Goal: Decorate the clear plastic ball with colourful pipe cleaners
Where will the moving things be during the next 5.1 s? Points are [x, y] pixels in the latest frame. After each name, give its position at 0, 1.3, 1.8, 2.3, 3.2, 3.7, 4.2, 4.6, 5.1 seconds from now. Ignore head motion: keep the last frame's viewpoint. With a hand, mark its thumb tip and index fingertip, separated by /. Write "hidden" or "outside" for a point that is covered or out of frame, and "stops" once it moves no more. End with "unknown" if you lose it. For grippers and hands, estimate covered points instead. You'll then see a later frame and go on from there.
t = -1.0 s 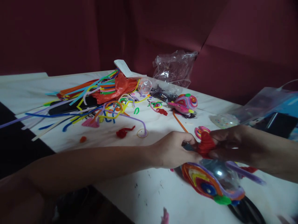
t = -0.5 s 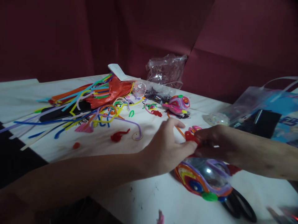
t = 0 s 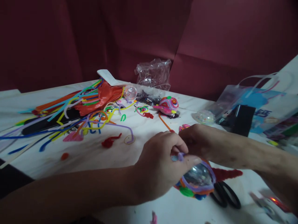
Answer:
clear plastic ball decorated with pipe cleaners: [196, 177] [191, 178] [190, 178] [191, 177] [190, 176] [191, 178] [193, 179] stops
red pipe cleaner fin piece: hidden hidden [219, 153] [218, 165] [218, 165] [218, 165] [218, 165] [218, 165] hidden
left hand: [198, 160]/[184, 155] [178, 160]/[172, 161] [179, 158]/[171, 159] [179, 159]/[172, 160] [185, 160]/[176, 161] [188, 167]/[179, 166] [184, 167]/[180, 165] [185, 168]/[182, 166] [182, 166]/[180, 164]

